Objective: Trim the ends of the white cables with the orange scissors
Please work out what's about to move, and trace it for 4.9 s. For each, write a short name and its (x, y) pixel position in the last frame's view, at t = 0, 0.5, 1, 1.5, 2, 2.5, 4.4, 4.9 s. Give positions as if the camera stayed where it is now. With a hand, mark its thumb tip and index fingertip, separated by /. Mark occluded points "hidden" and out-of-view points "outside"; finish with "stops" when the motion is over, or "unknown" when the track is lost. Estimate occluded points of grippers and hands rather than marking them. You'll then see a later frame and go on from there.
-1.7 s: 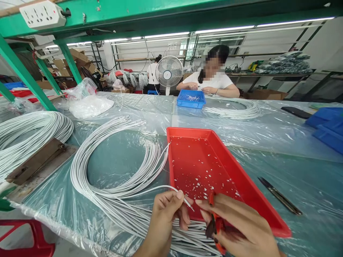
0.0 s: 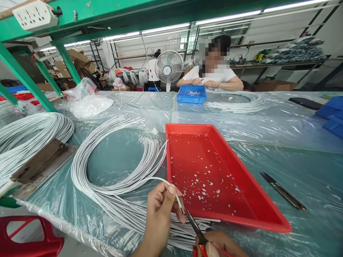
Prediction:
orange-handled scissors: hidden hidden hidden hidden (206, 224) (205, 224) (205, 213) (203, 203)
single white cable: (165, 181) (165, 182) (164, 182) (167, 186) (169, 187) (169, 184) (172, 196) (173, 194)
left hand: (174, 184)/(180, 198) (174, 184)/(179, 198) (175, 184)/(177, 200) (178, 188)/(179, 203) (181, 188)/(181, 204) (180, 186)/(181, 204) (182, 192)/(190, 222) unknown

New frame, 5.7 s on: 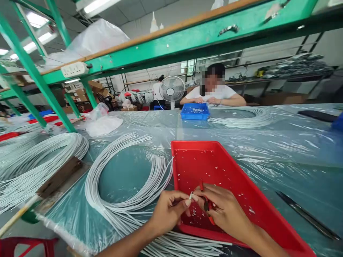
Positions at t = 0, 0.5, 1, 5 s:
orange-handled scissors: (206, 205) (213, 203) (211, 205) (236, 202)
left hand: (192, 199)/(199, 203) (192, 195)/(198, 201) (192, 197)/(197, 202) (188, 203)/(191, 201)
right hand: (204, 199)/(195, 201) (200, 193)/(198, 199) (194, 195)/(193, 201) (215, 195)/(214, 188)

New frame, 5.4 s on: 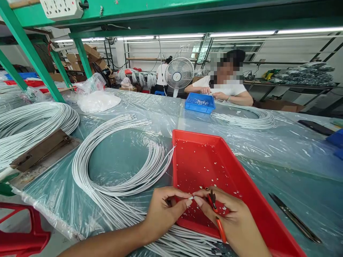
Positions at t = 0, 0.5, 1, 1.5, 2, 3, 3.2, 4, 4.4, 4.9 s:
orange-handled scissors: (215, 211) (219, 212) (218, 214) (216, 205) (208, 200) (204, 203) (203, 202) (203, 202) (217, 204) (217, 200)
single white cable: (189, 201) (190, 202) (191, 202) (191, 201) (193, 207) (183, 195) (184, 195) (184, 194) (184, 191) (189, 197)
left hand: (191, 201)/(192, 199) (191, 201)/(193, 204) (191, 201)/(193, 203) (195, 203)/(197, 207) (197, 207)/(199, 212) (191, 192)/(188, 200) (190, 193)/(189, 200) (190, 193)/(189, 197) (188, 191)/(189, 196) (193, 199)/(197, 196)
right hand: (196, 201)/(195, 198) (195, 203)/(192, 197) (196, 201)/(194, 203) (197, 196)/(198, 201) (194, 197)/(197, 204) (198, 197)/(212, 210) (198, 197)/(213, 209) (197, 198)/(215, 212) (199, 197)/(220, 208) (194, 197)/(191, 196)

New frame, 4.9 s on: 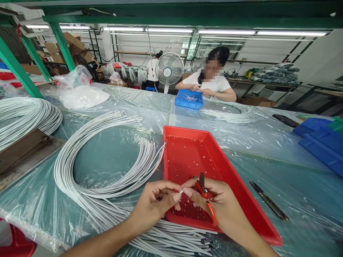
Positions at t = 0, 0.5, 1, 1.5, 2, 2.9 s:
orange-handled scissors: (205, 196) (200, 191) (194, 191) (205, 188) (199, 201) (196, 201)
left hand: (183, 196)/(186, 193) (180, 194)/(188, 198) (182, 197)/(190, 200) (178, 189)/(186, 194) (179, 191)/(181, 196) (181, 192)/(184, 198)
right hand: (183, 194)/(180, 194) (182, 190)/(188, 199) (182, 190)/(188, 199) (188, 185)/(189, 187) (194, 195)/(203, 201) (192, 195)/(203, 204)

